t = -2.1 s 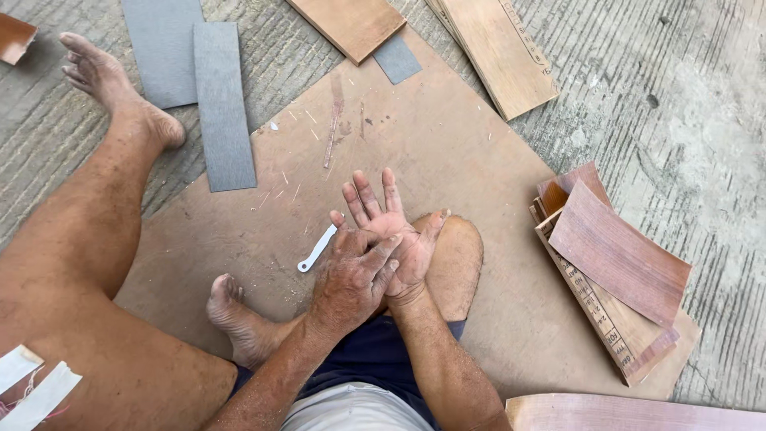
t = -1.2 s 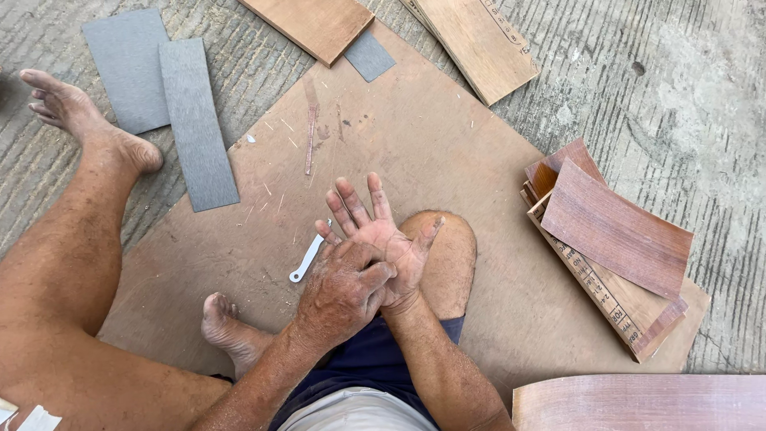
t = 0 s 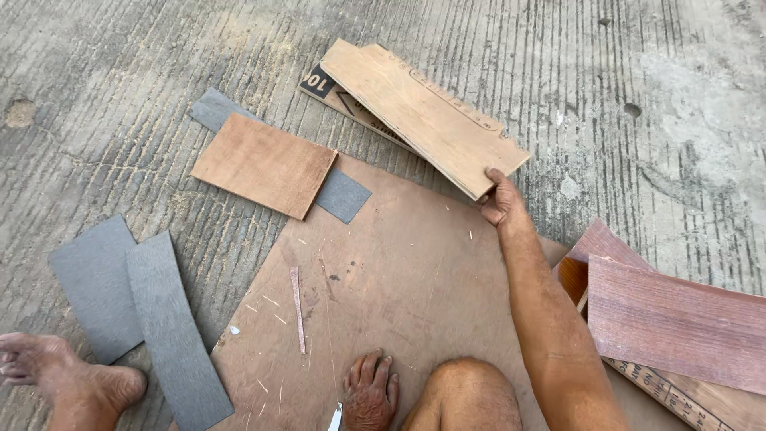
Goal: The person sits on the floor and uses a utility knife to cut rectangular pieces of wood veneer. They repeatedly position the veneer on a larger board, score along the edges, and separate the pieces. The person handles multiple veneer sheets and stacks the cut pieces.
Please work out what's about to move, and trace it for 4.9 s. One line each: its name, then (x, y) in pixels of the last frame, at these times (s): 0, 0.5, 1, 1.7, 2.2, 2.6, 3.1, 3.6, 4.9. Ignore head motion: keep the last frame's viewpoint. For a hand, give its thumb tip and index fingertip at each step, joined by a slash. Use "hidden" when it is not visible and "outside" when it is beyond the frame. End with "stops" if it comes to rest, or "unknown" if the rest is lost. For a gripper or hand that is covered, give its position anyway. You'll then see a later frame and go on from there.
wood-grain laminated plywood plank: (421, 115) (425, 294) outside outside outside outside outside outside (209, 311)
laminated plywood plank with printed back: (329, 92) (329, 92) (329, 92) (329, 92) (329, 92) (329, 92) (329, 92) (329, 92) (388, 126)
left hand: (394, 375)/(387, 355) (333, 340)/(353, 328) (8, 390)/(46, 368) outside/(30, 383) outside outside/(3, 405) outside outside/(27, 375) (79, 365)/(77, 370)
right hand: (482, 166)/(481, 166) (460, 336)/(455, 331) outside outside outside outside outside outside (449, 168)/(472, 114)

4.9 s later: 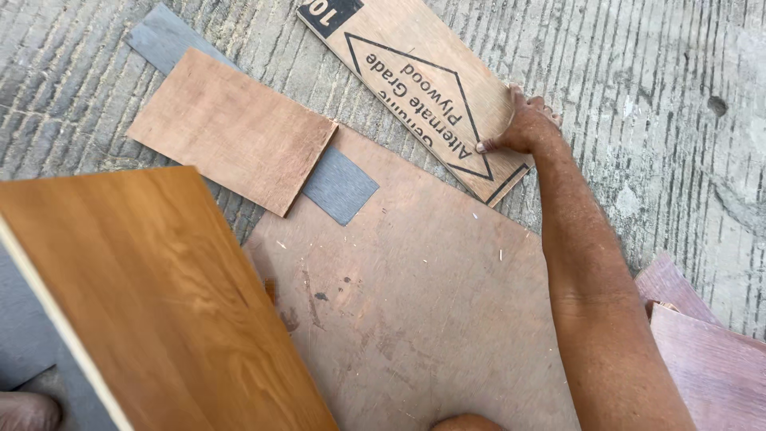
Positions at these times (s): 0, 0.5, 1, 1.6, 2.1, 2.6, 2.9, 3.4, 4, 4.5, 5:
wood-grain laminated plywood plank: (156, 311) (269, 296) (255, 370) (332, 255) (460, 162) stops
laminated plywood plank with printed back: (413, 90) (365, 132) (389, 137) (424, 158) stops
small plain plywood board: (232, 129) (232, 129) (232, 129) (232, 129) (232, 129) (232, 129) (232, 129) (232, 129) (229, 127) (201, 324) (234, 342)
left hand: outside outside (235, 400)/(232, 370) (326, 256)/(315, 246) (397, 230)/(378, 213) outside outside (409, 177)/(382, 150) (215, 148)/(218, 163) (206, 280)/(203, 299) (301, 320)/(295, 332)
right hand: (478, 151)/(517, 81) (419, 216)/(404, 197) (463, 213)/(444, 191) (515, 293)/(528, 269) (480, 314)/(503, 290) (451, 271)/(459, 255) (436, 274)/(441, 256) (425, 274)/(430, 256) (423, 266)/(425, 248) (370, 269)/(370, 255) outside

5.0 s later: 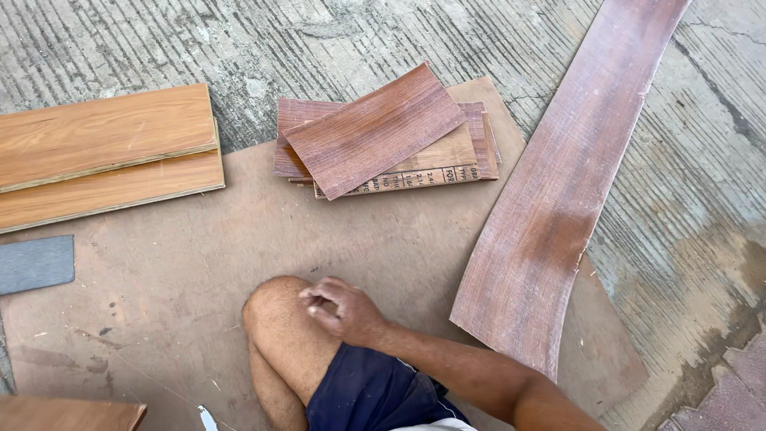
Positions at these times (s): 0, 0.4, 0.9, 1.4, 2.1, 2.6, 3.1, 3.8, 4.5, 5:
small plain plywood board: (66, 415) (159, 346) (154, 347) (154, 347) (154, 347) (154, 347) (154, 347) (160, 369) (134, 428) outside
long reddish veneer sheet: (574, 180) (574, 180) (549, 191) (536, 202) (563, 172) (495, 242) (298, 263) (395, 264) stops
white utility knife: (208, 419) (208, 419) (208, 419) (208, 419) outside outside outside stops
left hand: (130, 358)/(138, 367) (192, 353)/(199, 360) outside/(190, 430) (242, 420)/(215, 426) outside outside (151, 430)/outside (171, 428)/outside outside outside
right hand: (311, 311)/(306, 297) (462, 367)/(458, 315) (476, 336)/(463, 312) (394, 291)/(384, 265) (438, 307)/(416, 278) (278, 285)/(265, 242) (238, 265)/(210, 248) (173, 325)/(173, 306) (115, 400)/(123, 371) (103, 404)/(103, 371)

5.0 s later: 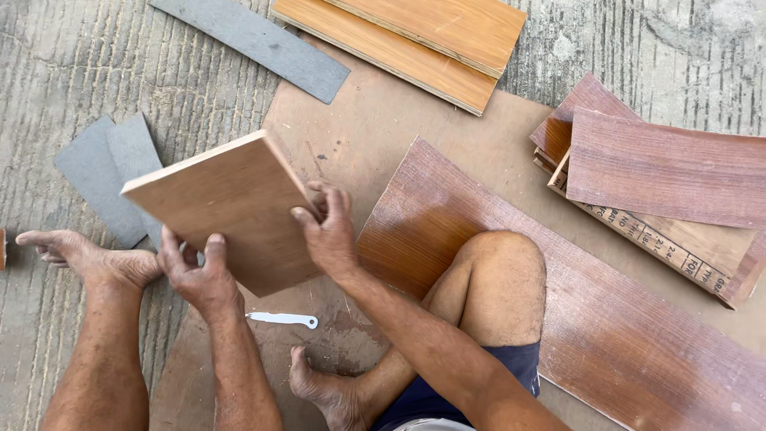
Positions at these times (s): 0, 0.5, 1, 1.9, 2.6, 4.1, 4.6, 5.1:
small plain plywood board: (233, 213) (377, 190) (402, 232) (441, 236) (456, 223) (449, 205) (443, 215) (439, 218)
left hand: (220, 241)/(173, 221) (375, 170)/(359, 130) (343, 278)/(327, 273) (406, 295)/(394, 289) (407, 294)/(401, 289) (404, 241)/(379, 207) (387, 254)/(382, 224) (365, 246)/(346, 226)
right hand: (298, 215)/(311, 192) (419, 216)/(427, 203) (436, 176)/(452, 147) (448, 174)/(460, 152) (451, 165)/(458, 151) (513, 251)/(548, 213) (499, 268)/(521, 219) (505, 272)/(522, 222)

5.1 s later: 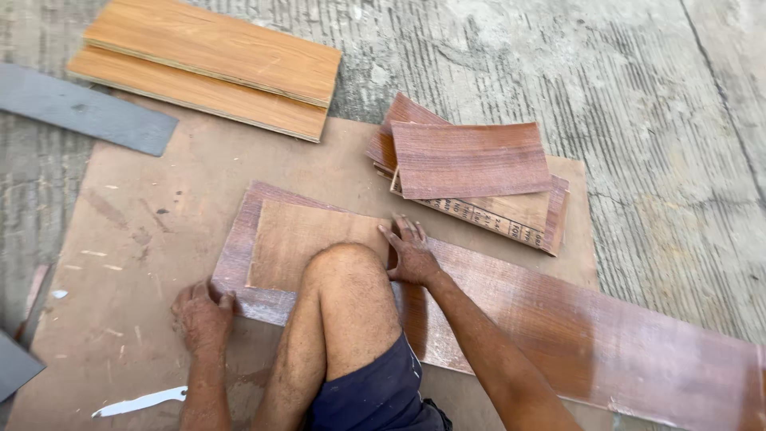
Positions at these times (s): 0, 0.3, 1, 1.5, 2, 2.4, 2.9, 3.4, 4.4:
small plain plywood board: (317, 245) (305, 229) (301, 235) (311, 258) (313, 244) (337, 253) (366, 263) (368, 290) (212, 217)
long reddish veneer sheet: (515, 317) (228, 258) (61, 290) (98, 257) (90, 238) (84, 239) (163, 288) (203, 295) (74, 254)
left hand: (236, 293)/(210, 279) (226, 282)/(212, 270) outside (164, 340)/(133, 341) (219, 321)/(227, 321) (17, 278)/(38, 282) (193, 371)/(165, 371) (201, 370)/(192, 370) (167, 272)/(134, 256)
right hand: (382, 279)/(384, 229) (345, 242)/(339, 200) (291, 268)/(265, 267) (308, 266)/(287, 251) (297, 256)/(278, 235) (309, 256)/(298, 243) (393, 287)/(404, 252) (460, 342)/(484, 332) (361, 253)/(387, 218)

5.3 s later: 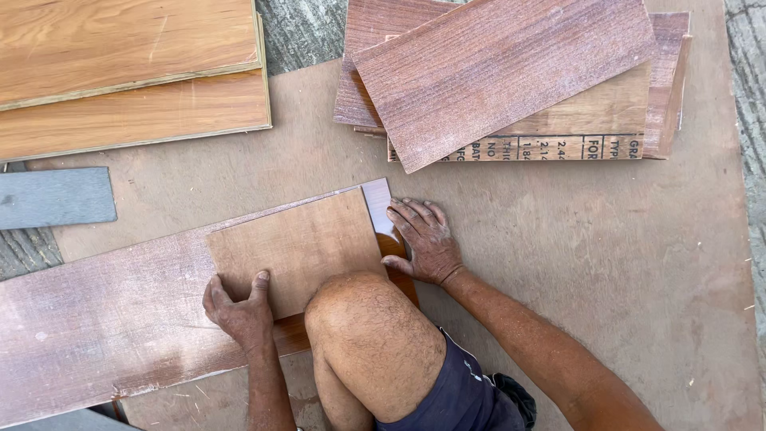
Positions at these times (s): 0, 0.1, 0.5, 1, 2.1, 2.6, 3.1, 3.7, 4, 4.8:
small plain plywood board: (297, 251) (308, 246) (312, 246) (314, 253) (335, 275) (315, 261) (309, 255) (310, 255) (307, 252) (336, 268)
left hand: (269, 275)/(218, 279) (276, 274)/(226, 274) (275, 273)/(227, 273) (284, 276)/(232, 276) (300, 293)/(248, 288) (292, 292)/(241, 288) (279, 282)/(231, 281) (280, 284)/(232, 285) (279, 284)/(232, 286) (298, 288)/(247, 285)
right hand: (382, 261)/(392, 211) (379, 262)/(390, 211) (381, 262)/(385, 217) (384, 259)/(387, 220) (401, 268)/(404, 232) (408, 254)/(413, 218) (397, 250)/(404, 214) (397, 251)/(398, 220) (395, 252)/(394, 225) (413, 249)/(408, 234)

